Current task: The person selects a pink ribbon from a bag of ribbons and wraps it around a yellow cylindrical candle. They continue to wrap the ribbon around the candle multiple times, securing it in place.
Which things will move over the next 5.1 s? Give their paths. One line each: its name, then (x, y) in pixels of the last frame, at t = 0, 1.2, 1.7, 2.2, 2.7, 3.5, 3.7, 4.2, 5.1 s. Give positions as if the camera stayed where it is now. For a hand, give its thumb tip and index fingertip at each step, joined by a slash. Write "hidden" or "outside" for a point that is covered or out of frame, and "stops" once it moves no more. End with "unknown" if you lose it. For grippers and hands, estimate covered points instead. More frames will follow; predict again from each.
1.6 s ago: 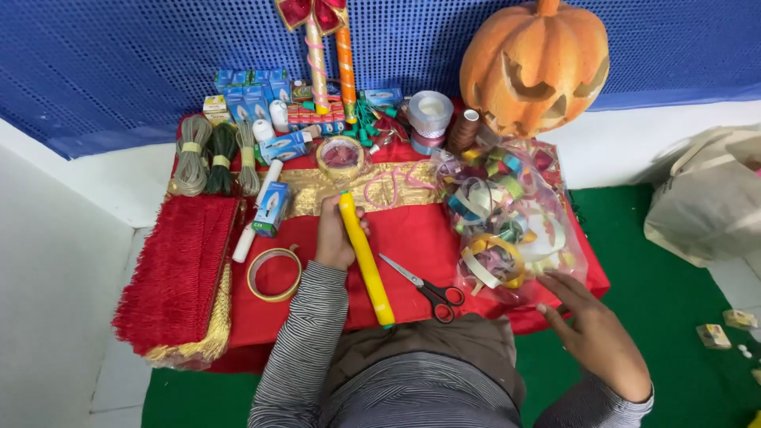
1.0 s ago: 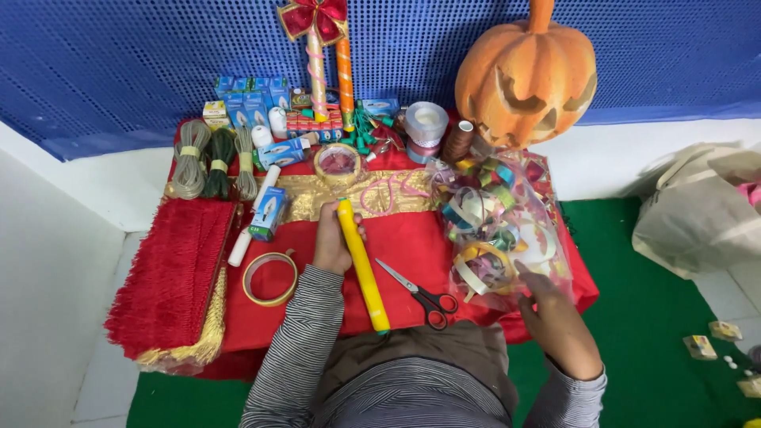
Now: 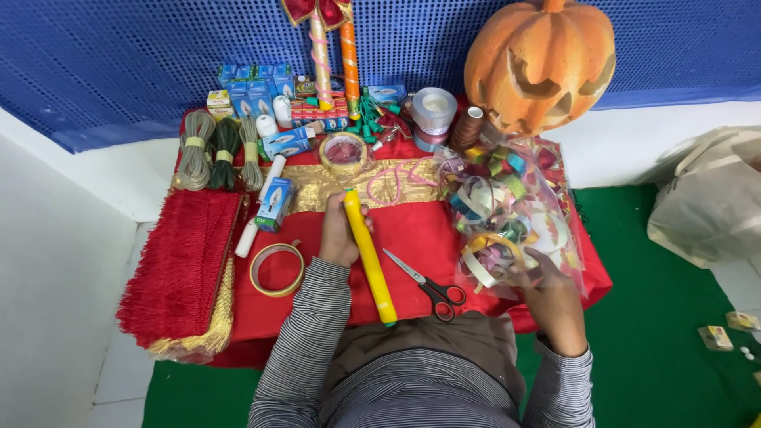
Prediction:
right hand: (513, 273)/(523, 250) (508, 285)/(501, 284) (501, 287)/(510, 248) (506, 281)/(507, 275) (510, 267)/(523, 239) (478, 218)/(510, 176) (477, 213)/(493, 189) (467, 226)/(474, 214) (472, 226)/(506, 185)

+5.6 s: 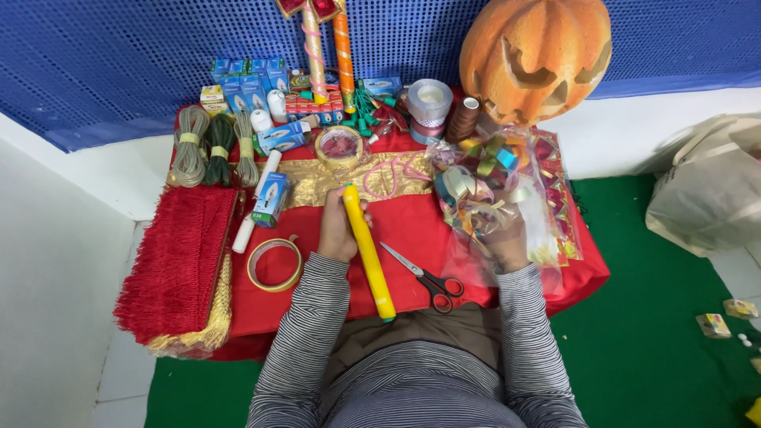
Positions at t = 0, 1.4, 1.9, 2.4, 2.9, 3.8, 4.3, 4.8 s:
clear plastic bag of ribbons: (490, 206) (482, 223) (483, 226) (482, 222) (472, 226) (408, 196) stops
thin pink cord: (394, 176) (394, 176) (394, 176) (394, 176) (394, 176) hidden hidden (449, 172)
right hand: (459, 216)/(482, 199) (466, 268)/(488, 229) (469, 262)/(486, 251) (474, 305)/(505, 225) (512, 230)/(496, 212) (507, 195)/(505, 199) (451, 181)/(443, 170) (452, 180)/(447, 173)

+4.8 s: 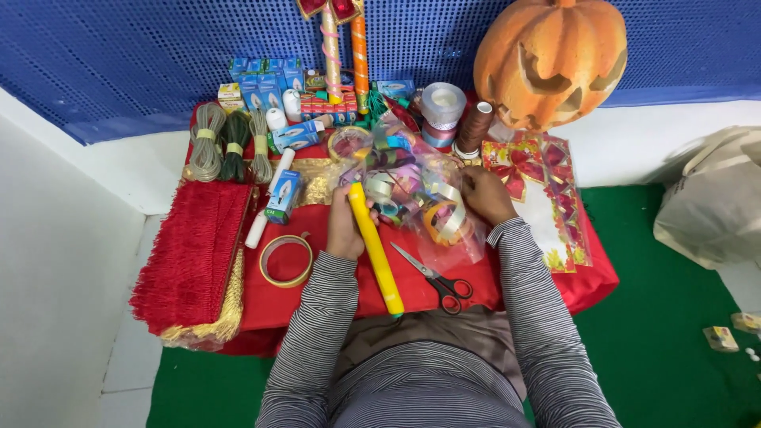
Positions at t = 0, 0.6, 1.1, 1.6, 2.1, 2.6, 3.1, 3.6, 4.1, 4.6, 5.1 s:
thin pink cord: (458, 176) (515, 160) (633, 231) (522, 264) (509, 288) (506, 293) (509, 295) (506, 298) (498, 296) (518, 300) (529, 300)
right hand: (461, 184)/(457, 177) (555, 163)/(560, 160) outside (641, 220)/(649, 221) (495, 223)/(494, 215) (492, 242)/(497, 236) (509, 240)/(502, 233) (509, 248)/(503, 242) (512, 262)/(512, 263) (535, 265)/(538, 269) (556, 278)/(551, 280)

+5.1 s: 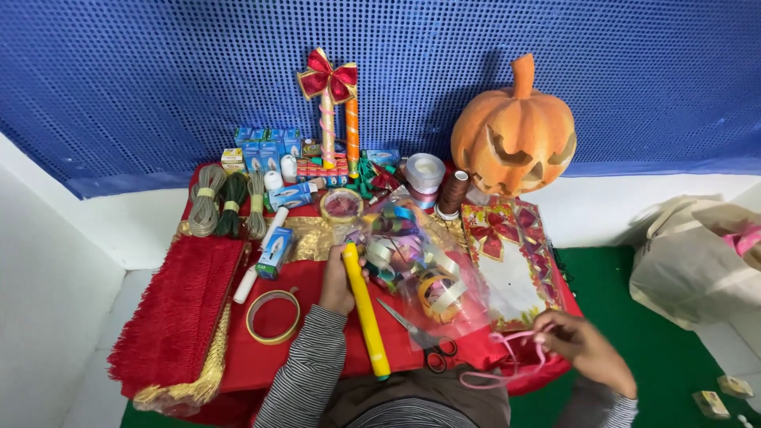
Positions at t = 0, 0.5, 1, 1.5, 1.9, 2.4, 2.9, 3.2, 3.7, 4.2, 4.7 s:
clear plastic bag of ribbons: (415, 265) (414, 262) (408, 249) (413, 249) stops
thin pink cord: (509, 358) (458, 337) (437, 305) (460, 307) (461, 308) (469, 318) (413, 246) (412, 243) (417, 239) (417, 232) (417, 232)
left hand: (345, 243)/(357, 249) (347, 244)/(359, 248) (352, 243)/(363, 253) (353, 243)/(366, 249) (353, 243)/(365, 250) (359, 244)/(372, 247) (369, 250)/(377, 248) stops
right hand: (535, 337)/(531, 338) (462, 300)/(456, 301) (436, 229)/(435, 228) (435, 244)/(436, 222) (456, 273)/(446, 250) (453, 309)/(467, 304) (432, 260)/(445, 239) (418, 272)/(418, 260) (428, 274)/(430, 261) (421, 268)/(422, 255) (432, 261)/(439, 255)

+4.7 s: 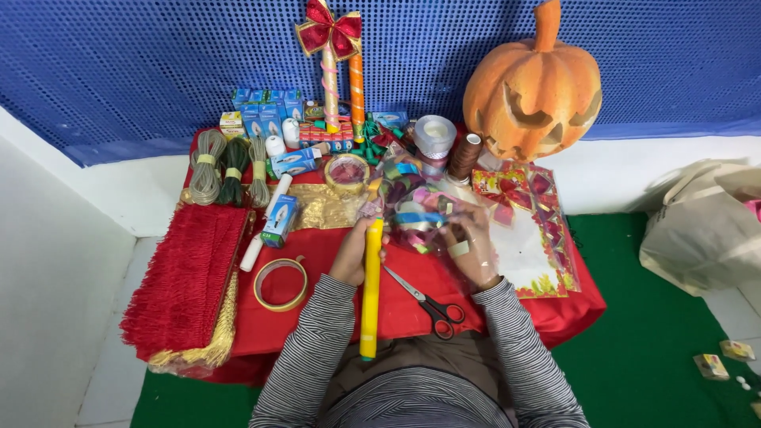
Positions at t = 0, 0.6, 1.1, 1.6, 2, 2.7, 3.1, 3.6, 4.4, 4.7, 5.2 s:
mauve-pink satin ribbon: hidden hidden hidden hidden hidden hidden hidden hidden hidden (497, 267) (533, 254)
left hand: (375, 217)/(387, 220) (376, 217)/(386, 218) (380, 219)/(391, 214) (392, 223)/(399, 213) (390, 223)/(394, 214) (389, 220)/(390, 214) (388, 219)/(393, 215) (388, 220)/(391, 215) (387, 225)/(394, 205) stops
right hand: (441, 228)/(449, 222) (455, 220)/(461, 216) (437, 234)/(440, 223) (440, 237)/(439, 240) (429, 246)/(421, 241) (425, 251)/(442, 242) (453, 232)/(440, 228) (457, 228)/(455, 216) (457, 248)/(458, 235) (482, 266)/(486, 238) (584, 259)/(588, 252)

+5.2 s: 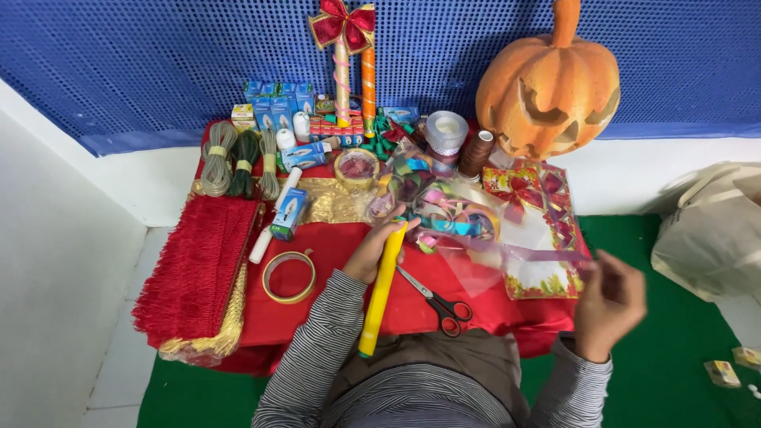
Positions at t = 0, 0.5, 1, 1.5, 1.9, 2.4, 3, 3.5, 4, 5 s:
clear plastic bag of ribbons: (441, 215) (442, 217) (442, 217) (443, 216) (443, 215) (443, 215) (443, 215) (448, 203) (505, 206) (512, 161)
mauve-pink satin ribbon: (545, 254) (619, 283) (614, 314) (514, 292) (536, 297) (654, 304) (558, 312) (526, 268) (606, 151) (597, 88)
right hand: (598, 262)/(602, 254) (741, 325)/(749, 322) (758, 345)/(739, 332) (506, 292)/(509, 272) (546, 274)/(546, 271) (690, 297)/(684, 308) (560, 266)/(550, 268) (513, 209)/(508, 204) (569, 107)/(555, 112) (599, 39)/(563, 48)

